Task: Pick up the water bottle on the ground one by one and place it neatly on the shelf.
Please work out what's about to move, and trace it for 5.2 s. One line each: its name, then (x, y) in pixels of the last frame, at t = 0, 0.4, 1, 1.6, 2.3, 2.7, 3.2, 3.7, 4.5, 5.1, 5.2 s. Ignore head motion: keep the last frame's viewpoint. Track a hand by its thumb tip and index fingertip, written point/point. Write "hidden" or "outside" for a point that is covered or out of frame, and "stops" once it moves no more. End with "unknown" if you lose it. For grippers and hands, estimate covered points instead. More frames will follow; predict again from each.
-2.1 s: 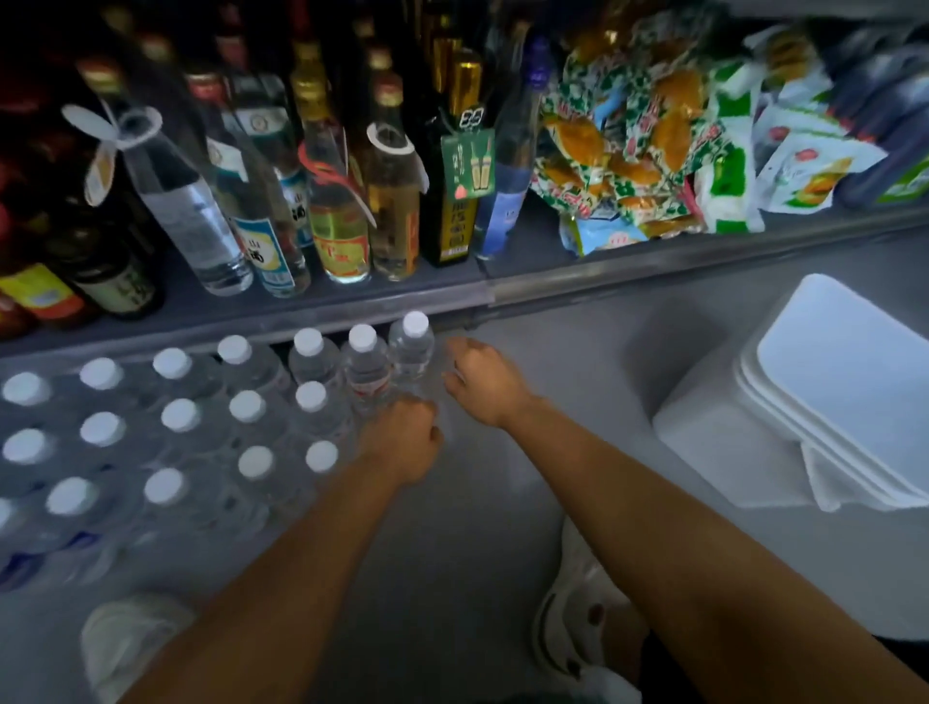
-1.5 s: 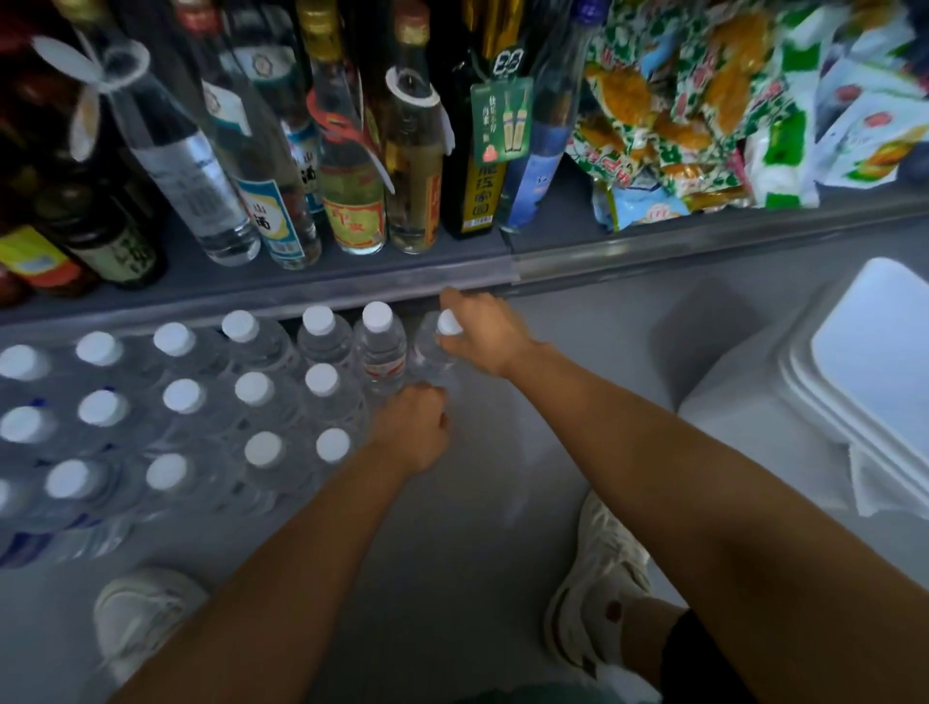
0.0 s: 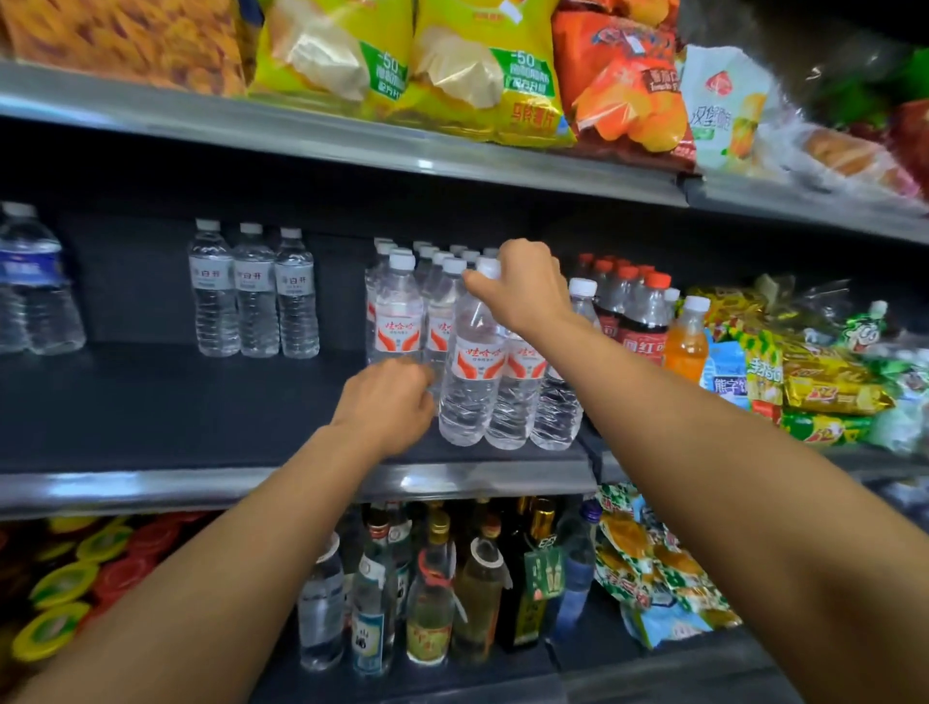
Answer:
water bottle with red and white label: outside outside outside outside outside outside outside outside (429, 370) (412, 360) (412, 360)
left hand: (425, 382)/(422, 389) (411, 380)/(410, 385) (432, 396)/(431, 402) outside outside outside outside outside (368, 367)/(372, 362) (362, 363)/(363, 359) (363, 365)/(363, 363)
right hand: (475, 271)/(515, 277) (460, 279)/(494, 277) (476, 326)/(490, 304) outside outside outside outside outside/(537, 698) (435, 276)/(444, 255) (405, 284)/(409, 258) (403, 282)/(411, 261)

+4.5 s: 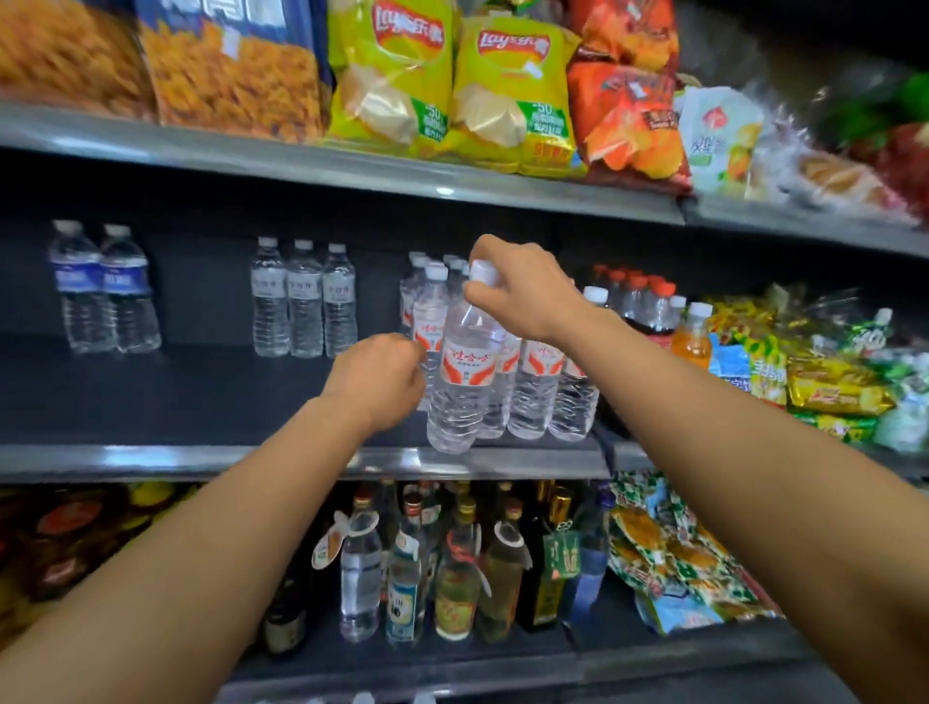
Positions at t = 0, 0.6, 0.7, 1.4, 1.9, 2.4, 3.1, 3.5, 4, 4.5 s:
water bottle with red and white label: (466, 360) (446, 357) (445, 357) (447, 348) stops
water bottle with pale white label: outside outside outside outside outside outside outside outside outside (369, 530)
left hand: (414, 358)/(417, 356) (405, 359)/(405, 356) (406, 361)/(405, 360) (406, 390)/(405, 384) outside outside outside outside outside (268, 561)/(274, 535)
right hand: (471, 284)/(478, 268) (441, 292)/(444, 270) (440, 290)/(446, 272) (445, 392)/(448, 367) outside/(455, 680) outside outside outside outside (327, 530)/(374, 487)

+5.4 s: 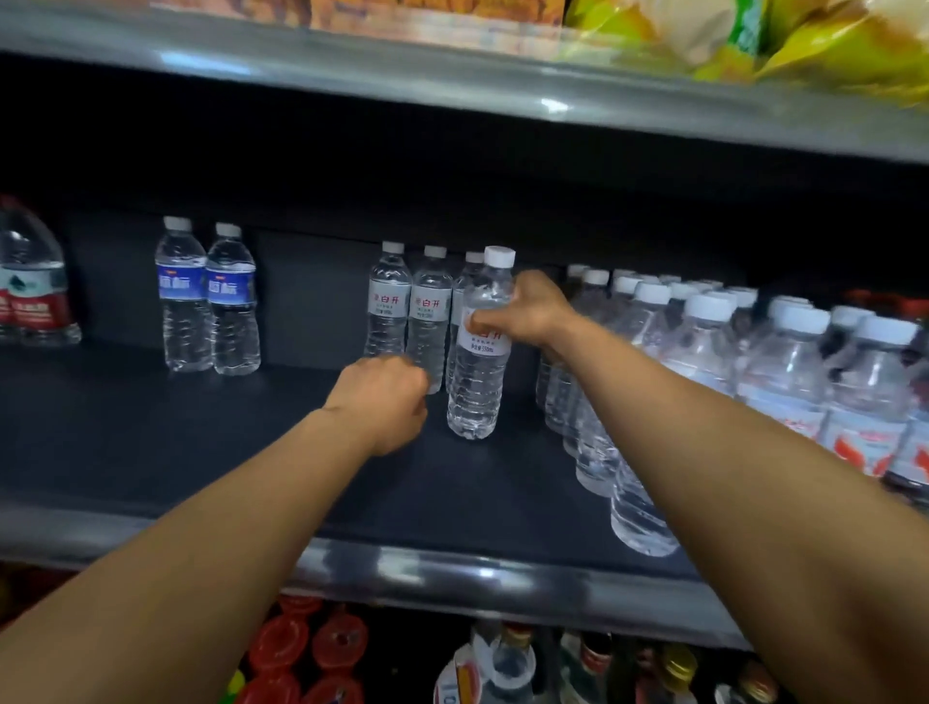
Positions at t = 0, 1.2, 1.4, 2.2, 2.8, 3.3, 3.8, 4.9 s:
water bottle with pale white label: (483, 344) (469, 336) (467, 335) (461, 340) stops
left hand: (419, 391)/(410, 389) (421, 409)/(414, 405) (417, 408)/(409, 404) (474, 606)/(457, 572) outside outside outside outside
right hand: (472, 325)/(479, 312) (454, 322)/(469, 304) (458, 326)/(476, 307) (565, 587)/(547, 534) outside outside outside outside

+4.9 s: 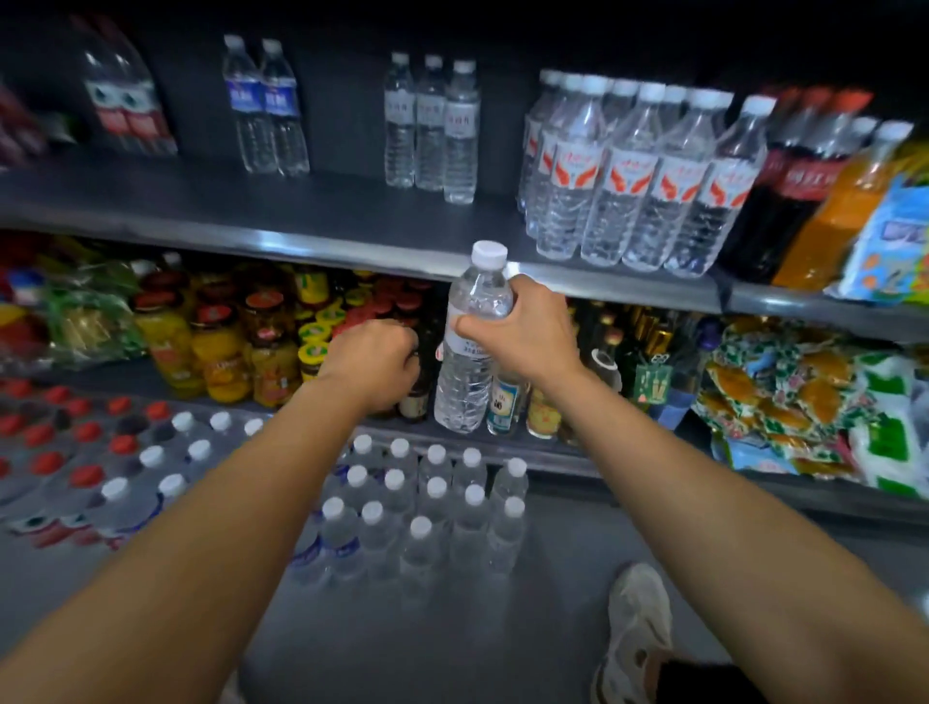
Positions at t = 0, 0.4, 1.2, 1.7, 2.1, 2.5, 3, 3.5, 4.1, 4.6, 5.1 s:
water bottle with pale white label: (472, 338) (454, 166) (416, 121) (417, 125) (419, 128) (420, 130) (421, 130) (420, 127) (415, 146) stops
left hand: (418, 350)/(408, 346) (393, 198)/(384, 200) (385, 159)/(379, 162) (385, 171)/(381, 171) (389, 174)/(386, 173) (387, 174)/(380, 176) (388, 176)/(383, 178) (391, 177)/(387, 177) (428, 250)/(424, 249) (425, 475)/(412, 482) (384, 628)/(381, 615)
right hand: (453, 317)/(485, 306) (438, 134)/(472, 140) (405, 96)/(419, 90) (407, 103)/(424, 96) (409, 105)/(424, 88) (419, 98)/(432, 52) (415, 103)/(423, 58) (420, 96)/(426, 57) (454, 197)/(468, 174) (470, 477)/(477, 452) (426, 613)/(447, 588)

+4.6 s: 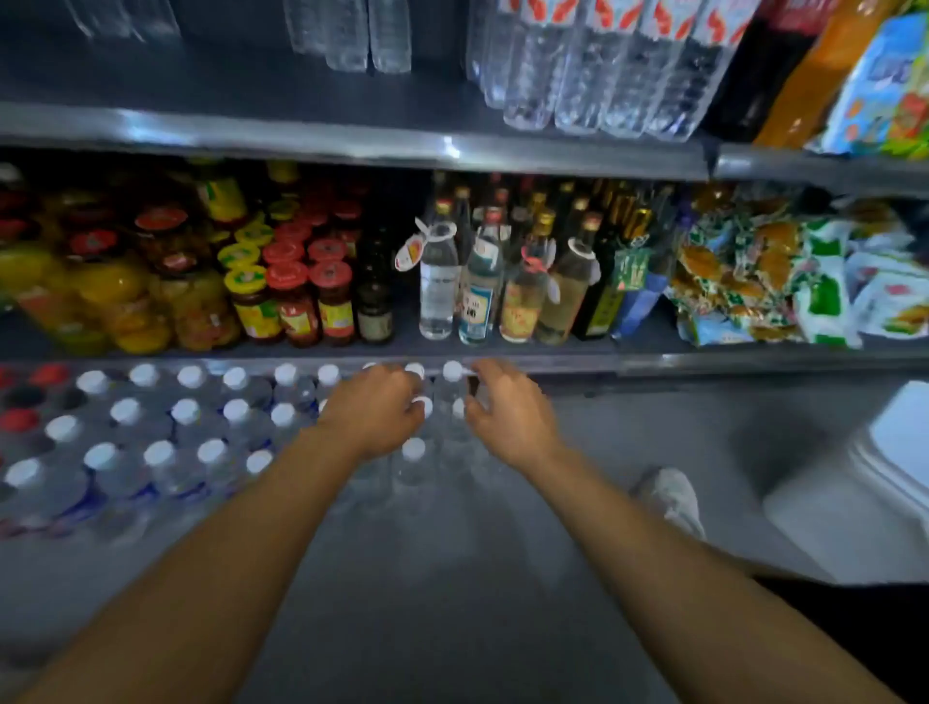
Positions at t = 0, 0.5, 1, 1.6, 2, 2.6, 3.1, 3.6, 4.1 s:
water bottle with pale white label: (345, 29) (345, 29) (345, 29) (345, 29) (345, 29) (345, 29) (345, 29) (345, 29) outside
water bottle with pale white label: (412, 473) (412, 473) (407, 472) (402, 459) (364, 265) outside outside outside outside
left hand: (419, 398)/(404, 409) (394, 557)/(387, 545) (387, 545)/(383, 534) (362, 494)/(350, 492) (308, 306)/(289, 316) outside outside (225, 14)/(218, 14) (237, 24)/(231, 24)
right hand: (469, 393)/(471, 365) (434, 534)/(450, 506) (395, 483)/(425, 446) (388, 451)/(419, 425) (331, 217)/(380, 208) outside outside outside outside

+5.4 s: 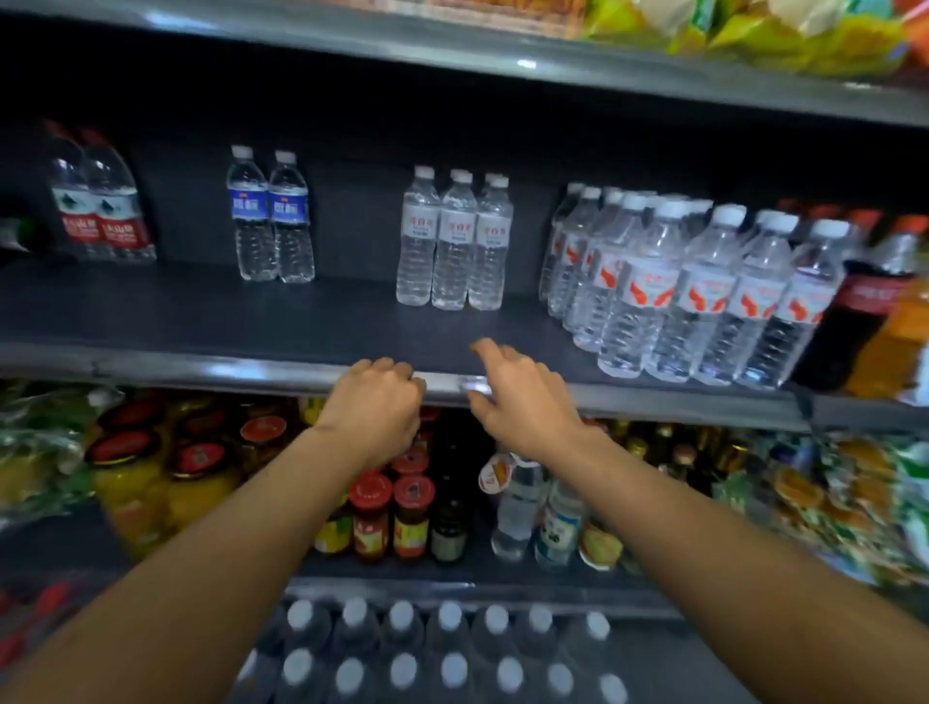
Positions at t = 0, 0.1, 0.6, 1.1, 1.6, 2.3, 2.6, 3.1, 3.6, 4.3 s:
water bottle with pale white label: (613, 692) (613, 692) (613, 692) (613, 692) outside outside (642, 656) (557, 301) (517, 244) (500, 252)
left hand: (421, 404)/(418, 389) (435, 475)/(429, 464) outside outside outside outside (516, 616)/(508, 578) (461, 307)/(452, 297) (440, 260)/(435, 255) (449, 283)/(446, 274)
right hand: (469, 388)/(473, 346) (498, 460)/(501, 417) outside outside outside/(608, 699) outside/(649, 687) (611, 602)/(638, 525) (542, 247)/(575, 221) (505, 207)/(529, 194) (493, 234)/(502, 218)

